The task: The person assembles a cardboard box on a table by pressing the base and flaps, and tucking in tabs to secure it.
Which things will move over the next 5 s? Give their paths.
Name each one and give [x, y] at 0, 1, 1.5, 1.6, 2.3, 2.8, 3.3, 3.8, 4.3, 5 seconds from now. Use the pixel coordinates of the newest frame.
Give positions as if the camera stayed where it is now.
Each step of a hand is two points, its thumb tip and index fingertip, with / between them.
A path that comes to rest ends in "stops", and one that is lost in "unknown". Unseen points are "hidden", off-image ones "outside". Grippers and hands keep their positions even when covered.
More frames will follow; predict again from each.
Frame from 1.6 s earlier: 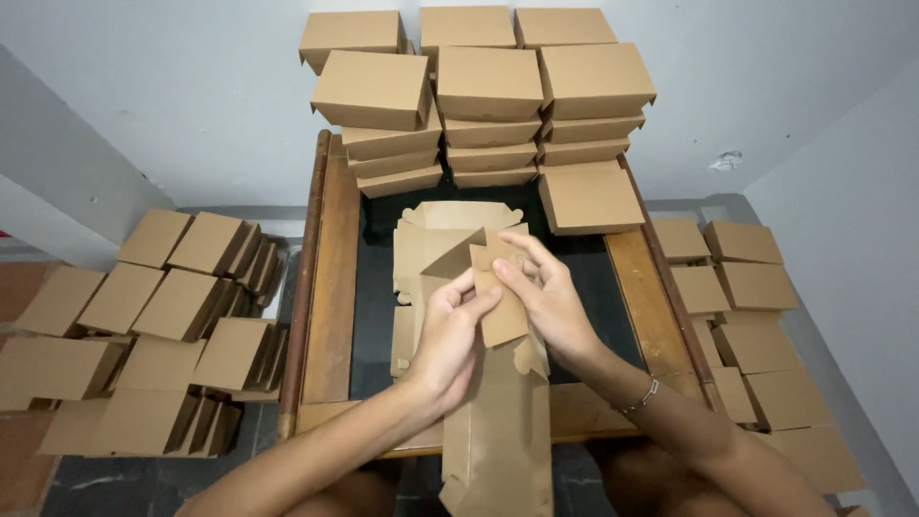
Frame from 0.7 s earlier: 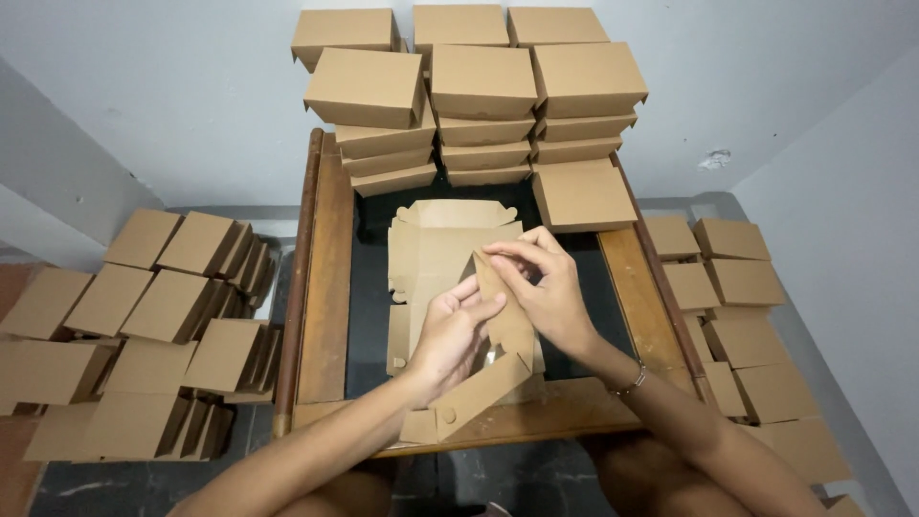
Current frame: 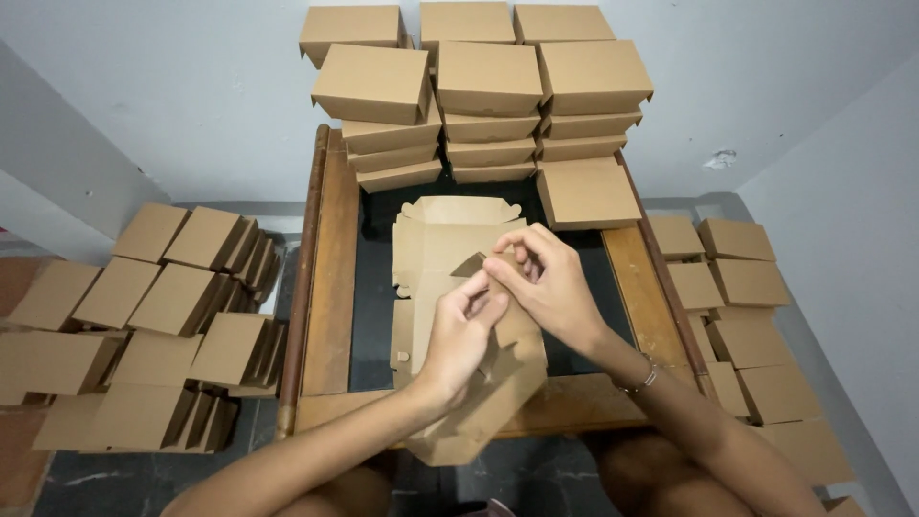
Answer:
partly folded brown cardboard box: [485, 345] [480, 337] [482, 343] [479, 343] [469, 333] [471, 332] [481, 332] [484, 331] [482, 328] [483, 340]
left hand: [514, 292]/[510, 253] [486, 268]/[503, 259] [506, 289]/[506, 258] [505, 290]/[503, 256] [500, 304]/[506, 263] [497, 293]/[501, 255] [487, 279]/[488, 266] [489, 277]/[490, 266] [494, 274]/[493, 253] [494, 277]/[495, 254]
right hand: [487, 263]/[495, 251] [492, 266]/[491, 240] [498, 256]/[510, 278] [495, 259]/[511, 281] [495, 263]/[497, 283] [497, 261]/[500, 271] [498, 262]/[508, 265] [503, 258]/[514, 260] [508, 241]/[505, 219] [496, 263]/[494, 245]

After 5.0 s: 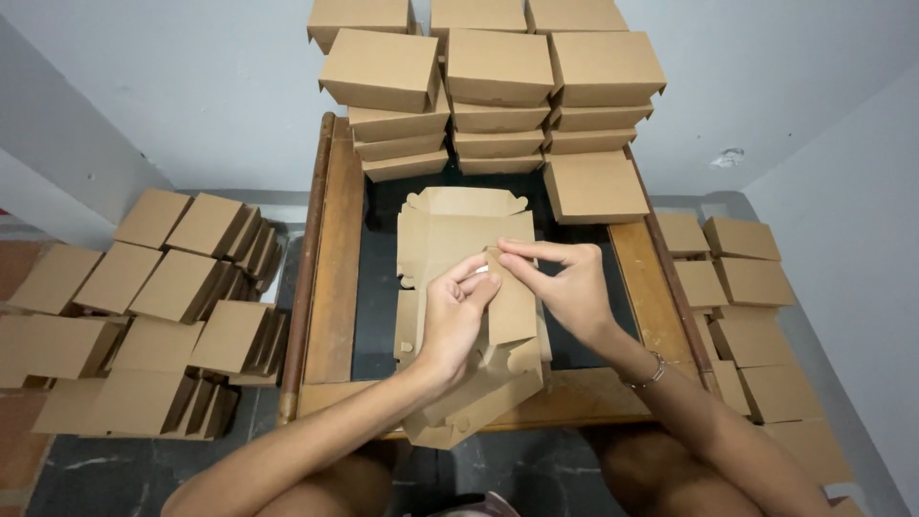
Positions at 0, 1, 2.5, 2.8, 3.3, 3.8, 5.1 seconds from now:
partly folded brown cardboard box: [488, 339] [494, 331] [479, 281] [484, 257] [479, 254] [469, 240] [468, 233]
left hand: [501, 275]/[501, 252] [507, 297]/[497, 251] [469, 265]/[463, 221] [482, 267]/[494, 238] [491, 276]/[498, 250] [501, 276]/[507, 272] [509, 275]/[508, 256]
right hand: [502, 261]/[501, 242] [512, 254]/[507, 240] [517, 316]/[539, 268] [508, 300]/[540, 257] [507, 291]/[525, 269] [516, 278]/[538, 272] [523, 266]/[541, 263]

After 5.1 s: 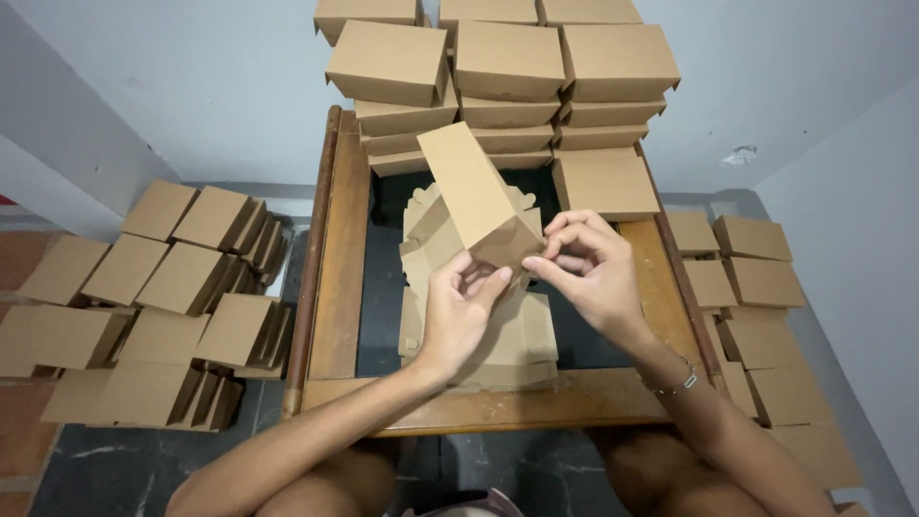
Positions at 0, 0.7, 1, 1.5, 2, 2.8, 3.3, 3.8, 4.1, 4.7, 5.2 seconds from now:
partly folded brown cardboard box: [474, 227] [471, 235] [470, 232] [468, 230] [471, 233] [473, 250] [469, 264] [467, 275] [468, 266] [436, 246] [432, 242]
left hand: [515, 270]/[515, 251] [517, 258]/[524, 257] [515, 263]/[517, 249] [507, 259]/[522, 262] [526, 281]/[520, 255] [476, 314]/[496, 304] [482, 304]/[497, 308] [513, 264]/[523, 266] [505, 240]/[517, 249] [490, 273]/[500, 250] [477, 300]/[494, 269]
right hand: [529, 262]/[548, 258] [533, 248]/[532, 269] [516, 270]/[534, 275] [519, 265]/[540, 288] [532, 265]/[556, 295] [561, 240]/[547, 229] [521, 278]/[522, 239] [510, 284]/[508, 236] [516, 283]/[511, 233] [530, 263]/[524, 275] [520, 263]/[523, 266]

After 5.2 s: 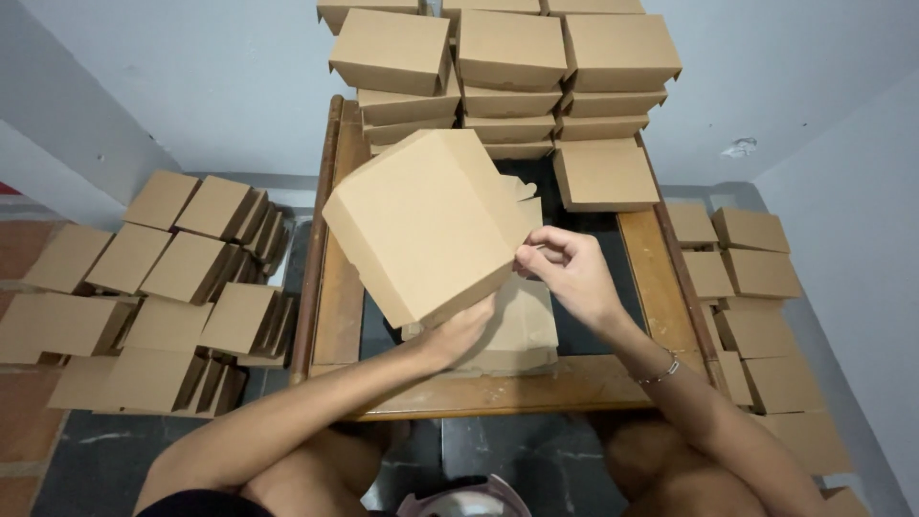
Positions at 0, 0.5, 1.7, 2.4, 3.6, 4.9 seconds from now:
partly folded brown cardboard box: [428, 230] [447, 248] [464, 257] [475, 275] [468, 263] [457, 252]
left hand: [473, 288]/[490, 257] [463, 282]/[486, 270] [509, 267]/[483, 241] [513, 256]/[515, 249] [521, 263]/[518, 255] [501, 228]/[504, 232]
right hand: [516, 250]/[519, 253] [518, 246]/[527, 247] [522, 243]/[533, 242] [526, 241]/[529, 226] [522, 246]/[524, 232] [496, 275]/[510, 244]

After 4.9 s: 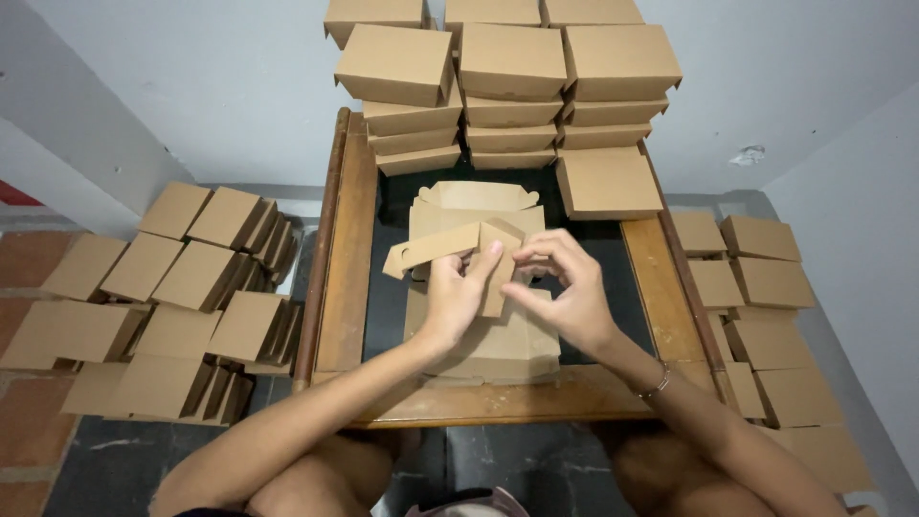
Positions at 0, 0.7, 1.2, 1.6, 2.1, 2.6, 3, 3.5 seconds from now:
partly folded brown cardboard box: [462, 261] [499, 245] [467, 246] [468, 244] [476, 246] [472, 251] [446, 248] [452, 263]
left hand: [506, 238]/[509, 242] [534, 273]/[544, 239] [482, 310]/[489, 303] [511, 317]/[518, 283] [494, 244]/[501, 235] [483, 236]/[485, 223] [506, 246]/[500, 245] [508, 253]/[510, 253]
right hand: [501, 285]/[515, 254] [522, 285]/[557, 207] [501, 299]/[512, 265] [519, 270]/[520, 257] [538, 245]/[539, 240] [520, 253]/[519, 249] [518, 249]/[517, 242] [530, 247]/[527, 245]

